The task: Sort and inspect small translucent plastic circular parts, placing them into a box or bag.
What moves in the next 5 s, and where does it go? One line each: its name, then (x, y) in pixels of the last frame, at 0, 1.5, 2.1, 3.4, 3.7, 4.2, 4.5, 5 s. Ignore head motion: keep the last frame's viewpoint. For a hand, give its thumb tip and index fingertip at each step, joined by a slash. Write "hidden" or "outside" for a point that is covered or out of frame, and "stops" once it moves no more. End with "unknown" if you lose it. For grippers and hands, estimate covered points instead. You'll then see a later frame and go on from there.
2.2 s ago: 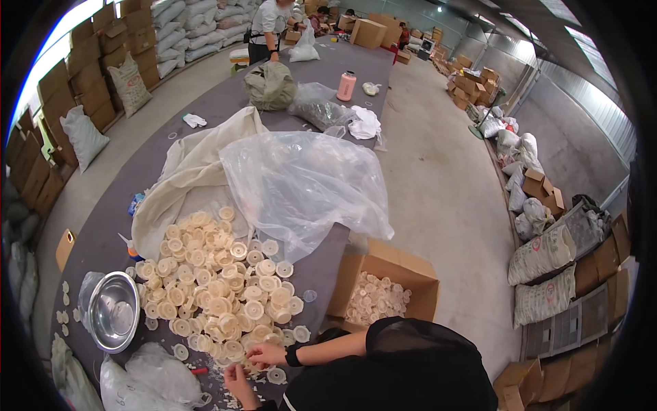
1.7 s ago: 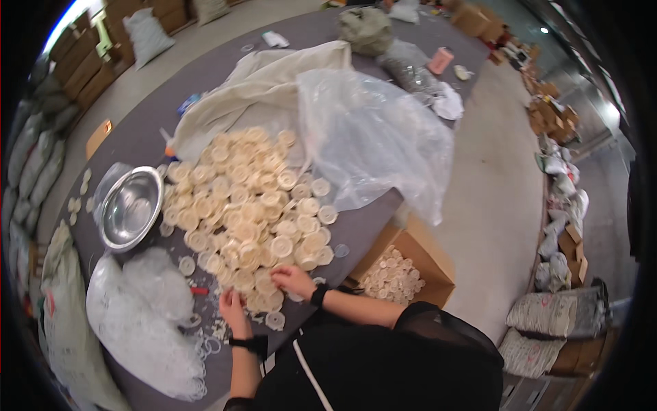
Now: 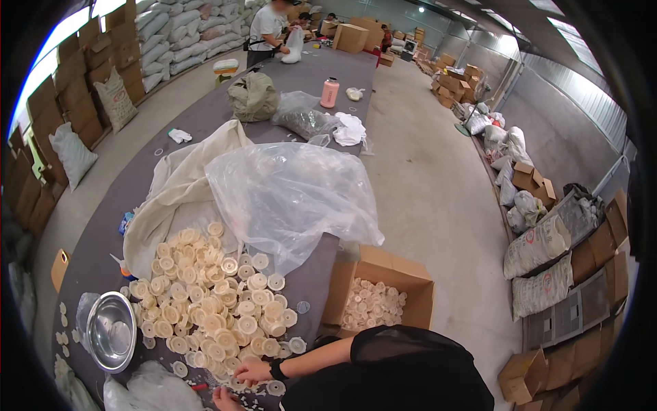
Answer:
translucent cream plastic cap: hidden hidden hidden (222, 359) (232, 359) (236, 377) (245, 375) (250, 364)
left hand: (224, 385)/(219, 382) (222, 405)/(218, 404) (247, 391)/(242, 387) (227, 353)/(224, 355) (232, 365)/(230, 370) (236, 386)/(233, 390) (241, 386)/(238, 384) (207, 402)/(205, 401)
right hand: (238, 374)/(236, 376) (255, 359)/(251, 361) (246, 381)/(242, 383) (250, 345)/(247, 344) (242, 360)/(239, 360) (243, 379)/(237, 370) (247, 376)/(242, 370) (250, 362)/(246, 363)

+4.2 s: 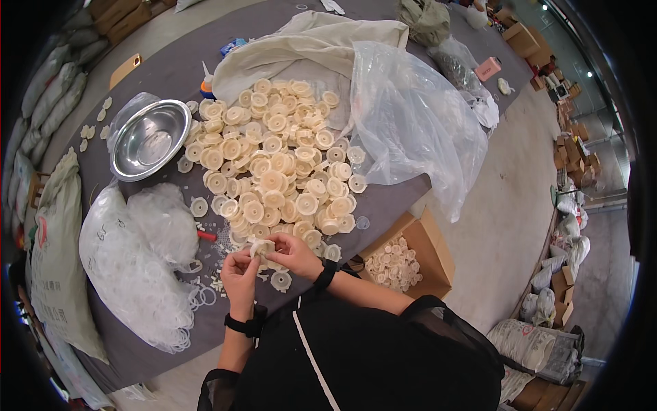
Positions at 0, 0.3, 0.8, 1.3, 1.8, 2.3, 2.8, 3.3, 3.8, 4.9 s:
translucent cream plastic cap: (262, 249) (271, 251) (285, 243) (280, 247) (266, 283) (260, 295) (263, 299) (276, 298) (287, 294) (284, 295)
left hand: (256, 257)/(250, 260) (259, 260)/(257, 256) (202, 253)/(199, 250) (212, 249)/(211, 245) (251, 273)/(251, 269) (251, 286)/(251, 281) (255, 303)/(258, 286) (276, 306)/(269, 288) (286, 305)/(277, 288) (287, 304)/(274, 283)
right hand: (267, 255)/(266, 242) (271, 253)/(270, 244) (288, 242)/(281, 240) (283, 246)/(276, 241) (275, 283)/(269, 274) (271, 294)/(262, 285) (275, 298)/(268, 290) (288, 293)/(281, 287) (295, 288)/(292, 283) (294, 289)/(288, 283)

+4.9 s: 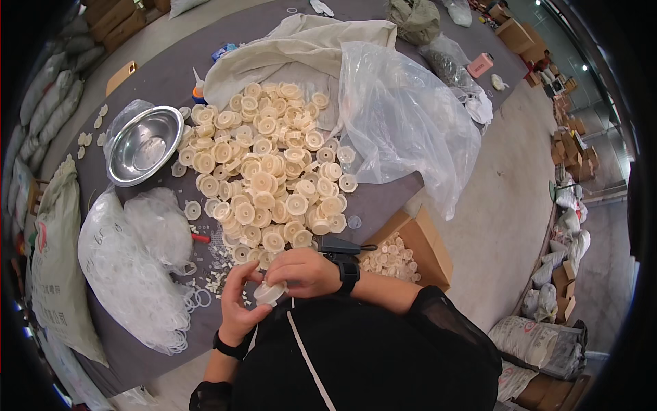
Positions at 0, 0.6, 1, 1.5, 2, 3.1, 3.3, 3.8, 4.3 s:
translucent cream plastic cap: (270, 293) (265, 296) (267, 268) (303, 217) (298, 207) stops
left hand: (274, 302)/(261, 282) (271, 309)/(254, 293) (269, 279)/(260, 268) (266, 247)/(266, 250) (219, 259)/(216, 255) (213, 263)/(211, 261) (215, 262)/(212, 260) (235, 276)/(231, 272) (230, 279)/(226, 272)
right hand: (281, 287)/(274, 281) (275, 293)/(268, 284) (271, 276)/(270, 262) (312, 212)/(308, 217) (302, 222)/(296, 224) (269, 266)/(266, 267) (271, 263)/(267, 263) (275, 258)/(270, 258) (270, 263)/(267, 263)

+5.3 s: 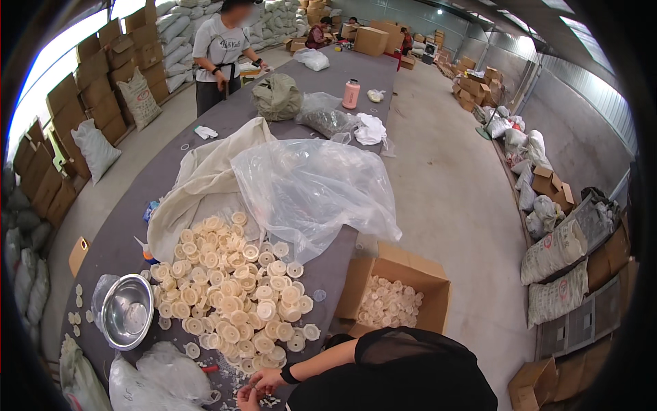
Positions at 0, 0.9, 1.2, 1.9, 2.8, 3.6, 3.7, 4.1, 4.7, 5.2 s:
left hand: (252, 390)/(251, 386) (242, 398)/(244, 397) (243, 398)/(244, 396) (246, 398)/(251, 398) (245, 398)/(248, 397) (252, 402)/(259, 401) (250, 401)/(255, 399) (250, 399)/(252, 396) stops
right hand: (256, 386)/(249, 383) (253, 394)/(248, 392) (257, 393)/(243, 392) (250, 397)/(244, 392) (251, 395)/(247, 393) (252, 400)/(253, 399) (253, 399)/(254, 398) (257, 394)/(255, 394) (252, 387)/(249, 386) (251, 390)/(248, 388)

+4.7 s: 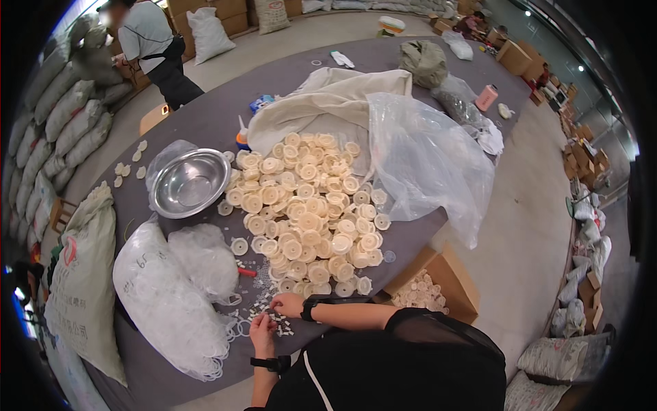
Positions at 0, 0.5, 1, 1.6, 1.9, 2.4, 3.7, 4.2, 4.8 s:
translucent cream plastic cap: hidden hidden hidden hidden hidden (303, 240) (285, 284) (280, 292) (283, 294)
left hand: (265, 315)/(265, 313) (268, 318)/(266, 316) (263, 314)/(264, 310) (278, 302)/(281, 302) (301, 276)/(301, 275) (308, 244)/(304, 243) (278, 291)/(277, 292) (272, 296)/(271, 299) (276, 298)/(273, 303)
right hand: (276, 308)/(272, 306) (273, 311)/(270, 308) (269, 306)/(269, 307) (288, 299)/(285, 300) (318, 274)/(315, 275) (341, 256)/(336, 254) (290, 290)/(287, 286) (289, 298)/(287, 288) (294, 300)/(291, 296)

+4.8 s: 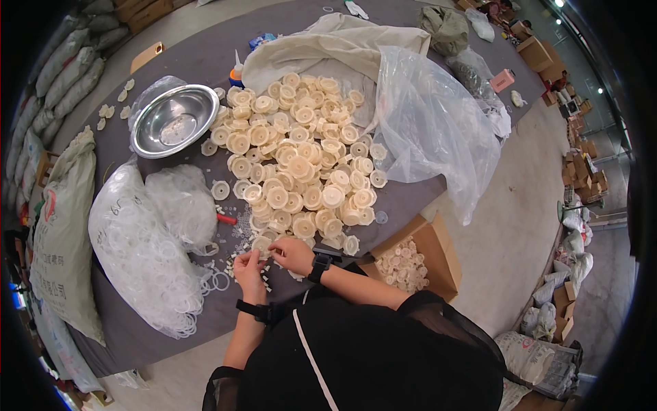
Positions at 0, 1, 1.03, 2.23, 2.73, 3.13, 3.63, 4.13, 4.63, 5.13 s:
translucent cream plastic cap: (263, 247) (270, 248) (270, 249) (263, 281) (265, 280) (267, 282) (268, 282) (261, 268) (266, 260) (271, 258)
left hand: (255, 250)/(251, 255) (260, 253)/(259, 256) (260, 253)/(258, 255) (262, 263)/(265, 260) (261, 263)/(263, 257) (263, 265)/(266, 259) (262, 264)/(267, 259) (257, 262)/(257, 257) (265, 263)/(256, 253) (267, 263)/(260, 255)

